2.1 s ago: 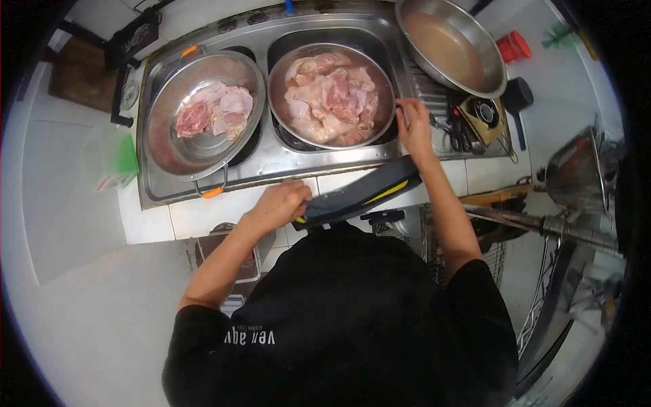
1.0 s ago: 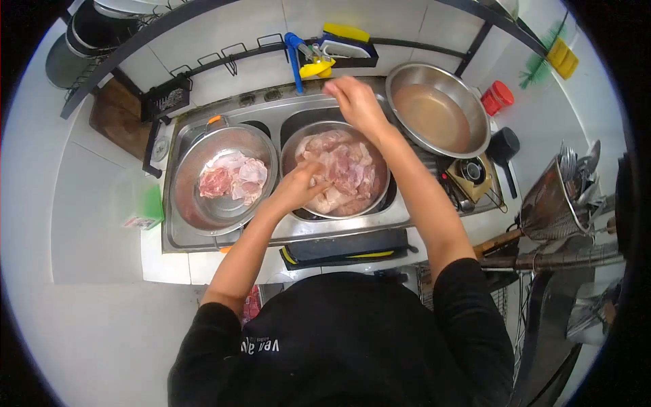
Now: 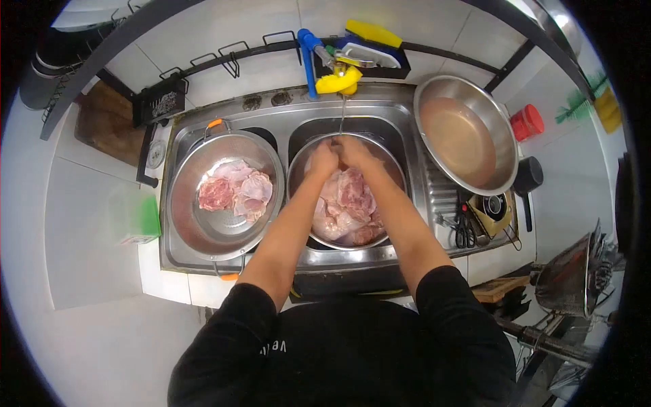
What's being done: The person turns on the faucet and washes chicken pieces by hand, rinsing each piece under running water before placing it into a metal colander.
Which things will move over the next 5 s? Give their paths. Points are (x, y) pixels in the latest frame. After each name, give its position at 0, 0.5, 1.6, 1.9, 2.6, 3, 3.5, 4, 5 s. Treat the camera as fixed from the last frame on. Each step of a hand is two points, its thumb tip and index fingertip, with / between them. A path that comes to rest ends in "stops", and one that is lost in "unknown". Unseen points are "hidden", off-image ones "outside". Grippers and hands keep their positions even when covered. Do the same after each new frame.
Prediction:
raw chicken piece: (340, 155) (341, 139) (337, 134) (344, 133) (340, 132) (348, 133) (326, 126) (327, 136) (350, 137)
left hand: (335, 143)/(333, 141) (332, 142)/(331, 143) (333, 115)/(334, 119) (332, 108)/(322, 115) (320, 108)/(338, 110) (334, 117)/(339, 122) (337, 120)/(339, 122) (323, 127)/(329, 120) (350, 122)/(352, 118)
right hand: (336, 147)/(333, 131) (341, 126)/(341, 123) (343, 115)/(339, 111) (352, 116)/(350, 113) (340, 95)/(333, 104) (354, 92)/(354, 110) (333, 111)/(346, 107) (332, 111)/(333, 107) (354, 105)/(349, 112)

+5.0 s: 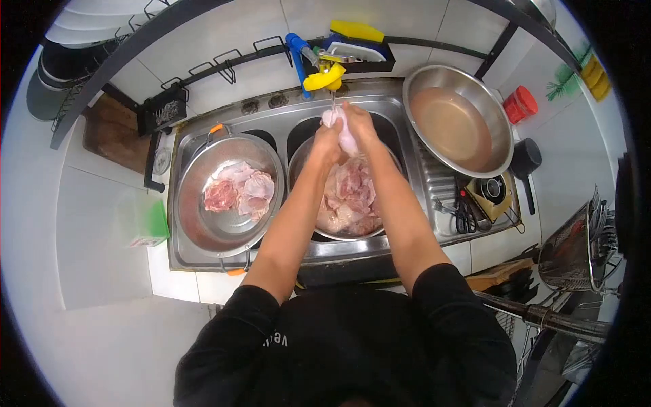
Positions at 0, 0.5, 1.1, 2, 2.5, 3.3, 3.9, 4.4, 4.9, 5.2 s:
raw chicken piece: (342, 130) (338, 133) (352, 127) (343, 130) (347, 125) (241, 188) stops
left hand: (341, 116)/(344, 112) (331, 118)/(338, 114) (354, 93)/(343, 87) (317, 109)/(327, 115) (344, 107)/(343, 105) (278, 149)/(264, 139) (331, 204)/(321, 170) (334, 190)/(318, 169) (329, 188)/(323, 178) (325, 189)/(330, 180)
right hand: (344, 100)/(341, 107) (350, 99)/(348, 101) (351, 103)/(343, 107) (354, 101)/(352, 108) (348, 120)/(343, 123) (332, 161)/(335, 148) (342, 173)/(342, 152) (329, 166)/(334, 146) (369, 197)/(378, 192) (375, 183)/(382, 172)

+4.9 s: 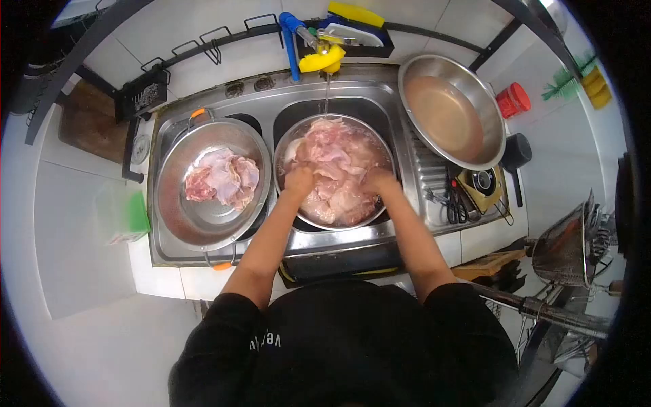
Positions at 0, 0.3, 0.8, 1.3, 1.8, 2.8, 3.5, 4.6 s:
raw chicken piece: hidden hidden hidden hidden (329, 132) (325, 111) (317, 104) (337, 109)
left hand: (318, 176)/(311, 165) (314, 177)/(319, 167) (327, 160)/(329, 142) (329, 142)/(313, 139) (308, 59)/(298, 44) (321, 90)/(322, 98) (305, 90)/(308, 98) (334, 90)/(328, 89)
right hand: (360, 185)/(368, 180) (366, 171)/(373, 159) (357, 155)/(366, 146) (343, 142)/(341, 132) (328, 110)/(331, 111) (328, 91)/(327, 92) (315, 99)/(323, 91) (343, 87)/(338, 92)

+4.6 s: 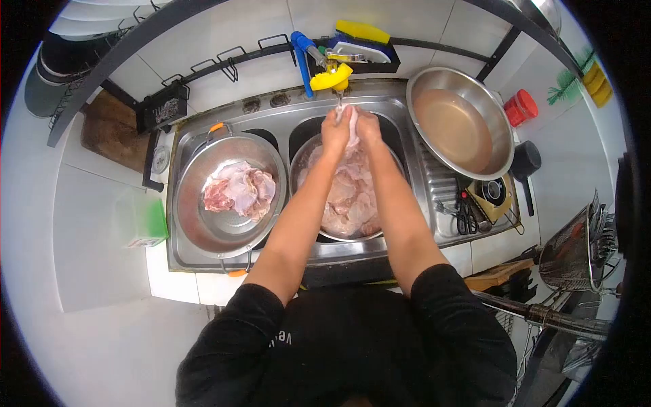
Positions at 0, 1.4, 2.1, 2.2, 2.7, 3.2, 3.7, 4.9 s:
raw chicken piece: (349, 124) (344, 126) (354, 117) (352, 122) (342, 118) (362, 120) (345, 115) (254, 198)
left hand: (345, 106)/(340, 105) (329, 98)/(329, 106) (338, 98)/(343, 106) (334, 96)/(344, 107) (340, 112)/(349, 117) (358, 94)/(355, 103) (347, 97)/(336, 93) (339, 123)/(339, 128)
right hand: (354, 103)/(349, 107) (341, 103)/(341, 108) (352, 94)/(351, 105) (368, 93)/(351, 108) (333, 99)/(337, 97) (362, 97)/(364, 99) (361, 193)/(372, 193) (347, 131)/(348, 119)

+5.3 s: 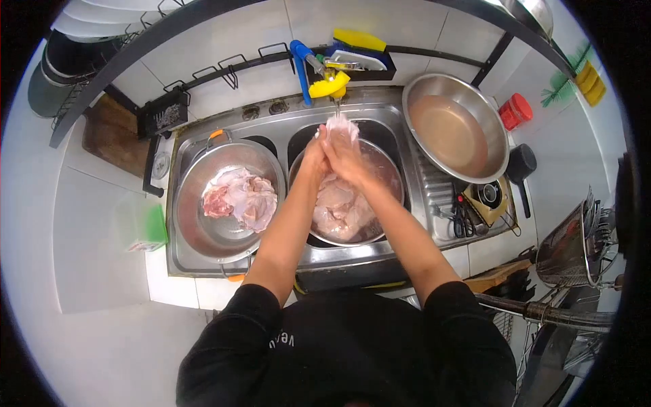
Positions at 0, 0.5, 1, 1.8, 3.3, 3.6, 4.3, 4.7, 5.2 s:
raw chicken piece: (342, 132) (334, 138) (333, 135) (339, 143) (331, 135) (344, 127) (349, 125) (348, 133) (250, 163)
left hand: (324, 123)/(340, 127) (313, 126)/(329, 122) (325, 114)/(329, 119) (323, 119)/(330, 126) (323, 121)/(328, 118) (330, 124)/(330, 134) (344, 115)/(344, 122) (340, 113)/(343, 115) (242, 147)/(238, 148)
right hand: (322, 146)/(328, 127) (340, 106)/(345, 120) (339, 116)/(342, 119) (358, 116)/(357, 124) (336, 108)/(329, 113) (346, 102)/(350, 105) (353, 99)/(348, 105) (362, 112)/(354, 126) (363, 172)/(374, 165)

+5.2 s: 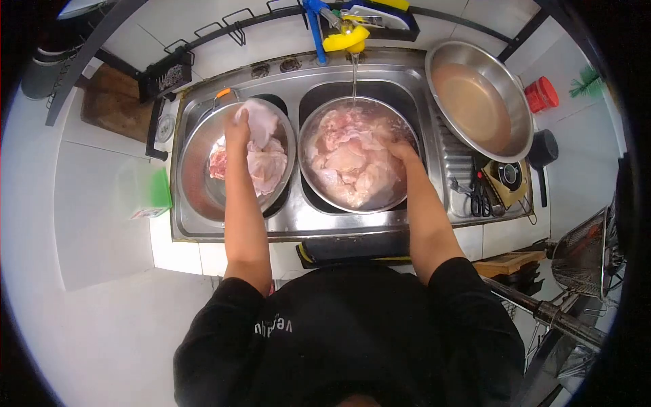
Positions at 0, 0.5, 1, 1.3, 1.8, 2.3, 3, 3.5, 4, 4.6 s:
raw chicken piece: (258, 122) (244, 135) stops
raw chicken piece: hidden hidden hidden hidden (372, 121) (357, 114) (359, 101) (337, 94) (356, 102) (350, 97)
left hand: (249, 104)/(245, 106) (360, 154)/(355, 128) (340, 145)/(338, 133) (335, 147)/(327, 134) (363, 111)/(367, 120) (338, 99)/(355, 106) (339, 71)/(350, 78) (313, 79)/(320, 76) (352, 98)/(352, 84) (356, 94)/(353, 84)
right hand: (379, 136)/(391, 130) (378, 153)/(388, 130) (363, 148)/(361, 135) (380, 134)/(393, 133) (373, 116)/(377, 109) (352, 101)/(363, 88) (347, 76)/(364, 72) (343, 79)/(348, 83) (337, 69)/(339, 69) (354, 64)/(350, 75)

